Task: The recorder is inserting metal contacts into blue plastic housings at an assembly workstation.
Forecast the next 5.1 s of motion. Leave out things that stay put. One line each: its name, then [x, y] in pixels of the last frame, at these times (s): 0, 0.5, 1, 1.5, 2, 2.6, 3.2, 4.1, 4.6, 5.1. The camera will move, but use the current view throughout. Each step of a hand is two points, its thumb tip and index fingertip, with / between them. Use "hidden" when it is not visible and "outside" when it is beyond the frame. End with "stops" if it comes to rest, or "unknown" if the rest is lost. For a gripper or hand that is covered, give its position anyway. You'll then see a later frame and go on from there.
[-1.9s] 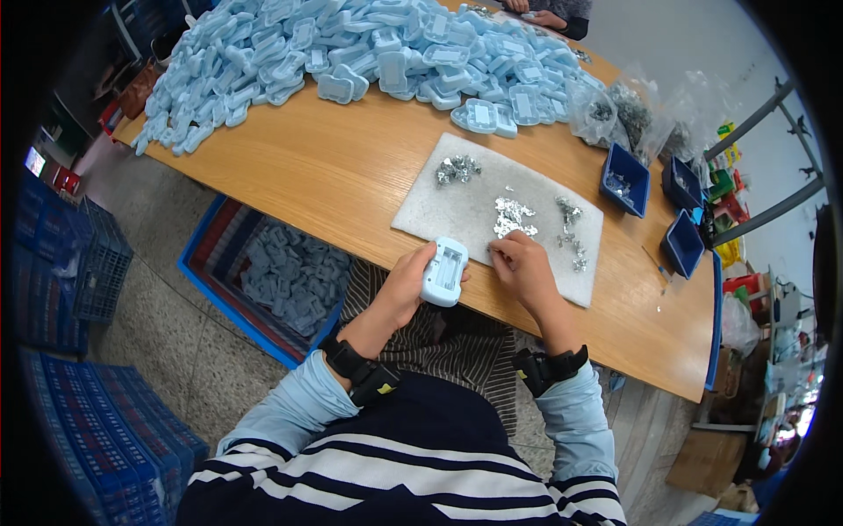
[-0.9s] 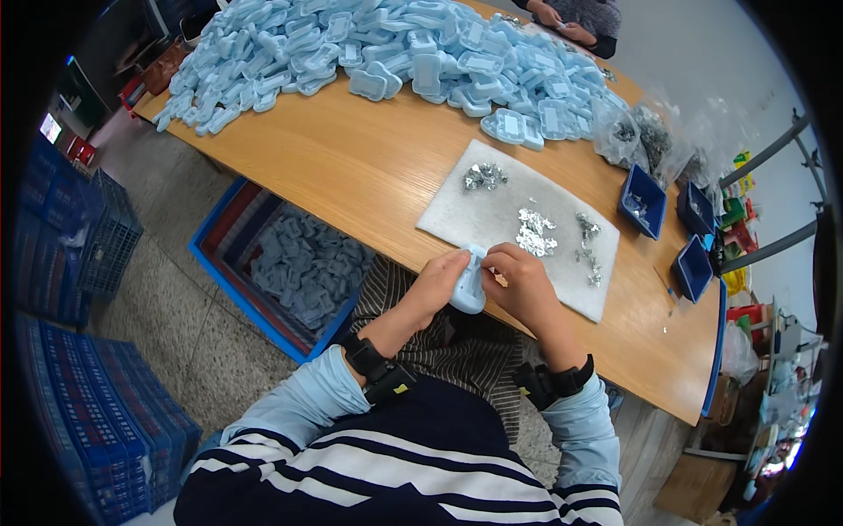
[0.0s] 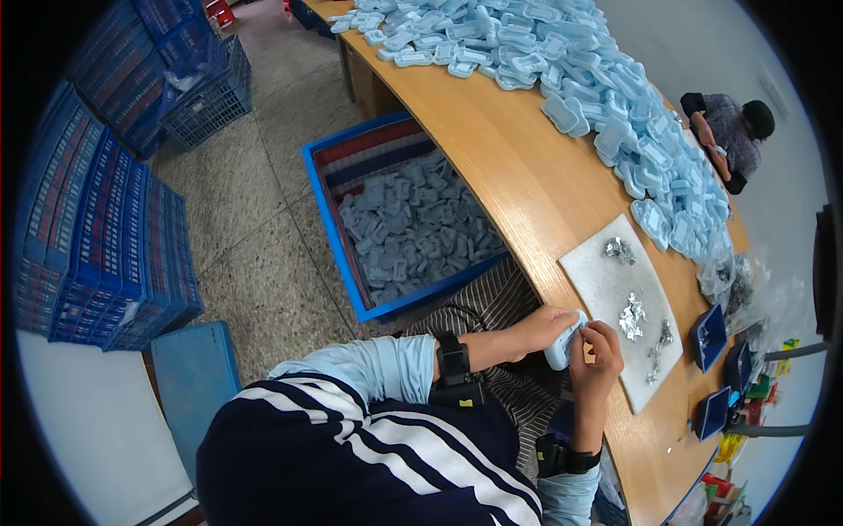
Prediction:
light blue plastic housing: [564, 342] [551, 347] [530, 337] [526, 345] [508, 338] [402, 204] hidden hidden hidden hidden
left hand: [576, 316]/[584, 328] [566, 319]/[574, 330] [532, 304]/[552, 322] [538, 319]/[541, 332] [519, 316]/[525, 327] [383, 218]/[379, 225] [372, 303]/[367, 313] [430, 230]/[415, 241] [576, 202]/[556, 211] [642, 235]/[646, 201]
right hand: [581, 337]/[585, 330] [568, 341]/[573, 330] [550, 328]/[554, 309] [545, 333]/[554, 320] [524, 328]/[529, 312] [519, 339]/[525, 318] [623, 368]/[628, 362] [627, 399]/[636, 393] [765, 334]/[775, 331] [776, 365]/[781, 358]

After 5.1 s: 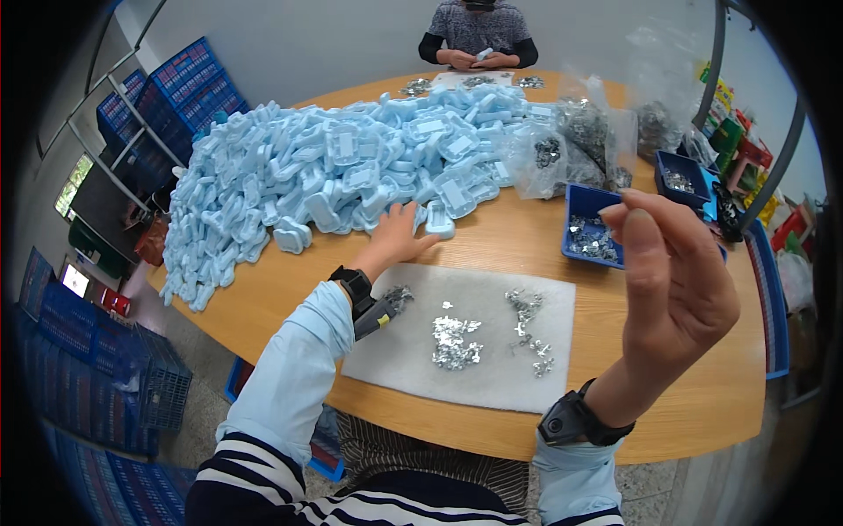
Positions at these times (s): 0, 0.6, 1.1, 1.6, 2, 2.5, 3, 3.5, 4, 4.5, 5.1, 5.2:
light blue plastic housing: [414, 216] [359, 238] [370, 238] [386, 236] [379, 237] [398, 242] [409, 250] [425, 269] [449, 299] [444, 297] [436, 294] [437, 294]
small metal contact: hidden hidden hidden hidden hidden hidden hidden [481, 291] [461, 272] hidden hidden hidden
left hand: [433, 237]/[412, 205] [347, 228]/[361, 220] [353, 229]/[377, 221] [370, 224]/[394, 220] [366, 225]/[389, 220] [382, 227]/[405, 224] [395, 233]/[418, 233] [418, 247]/[439, 250] [449, 273]/[465, 274] [442, 268]/[462, 271] stops
right hand: [636, 219]/[637, 191] [491, 204]/[497, 196] [435, 275]/[439, 266] [553, 304]/[558, 300] [555, 338]/[558, 328] [529, 336]/[533, 329] [482, 287]/[487, 281] [484, 295]/[492, 294] [468, 284]/[468, 277] [465, 293]/[458, 282] [457, 292]/[452, 273] [457, 293]/[451, 274]

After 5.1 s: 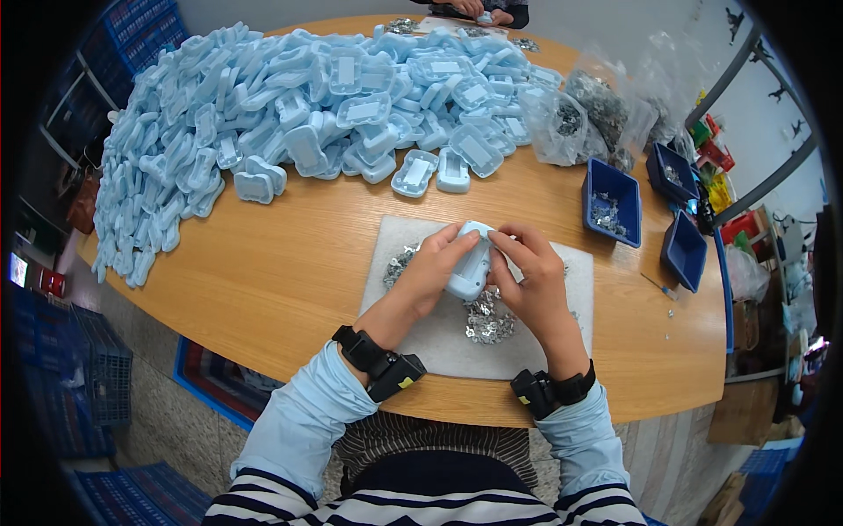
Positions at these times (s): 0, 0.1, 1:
left hand: [475, 232]/[484, 230] [473, 231]/[483, 230] [479, 236]/[491, 252]

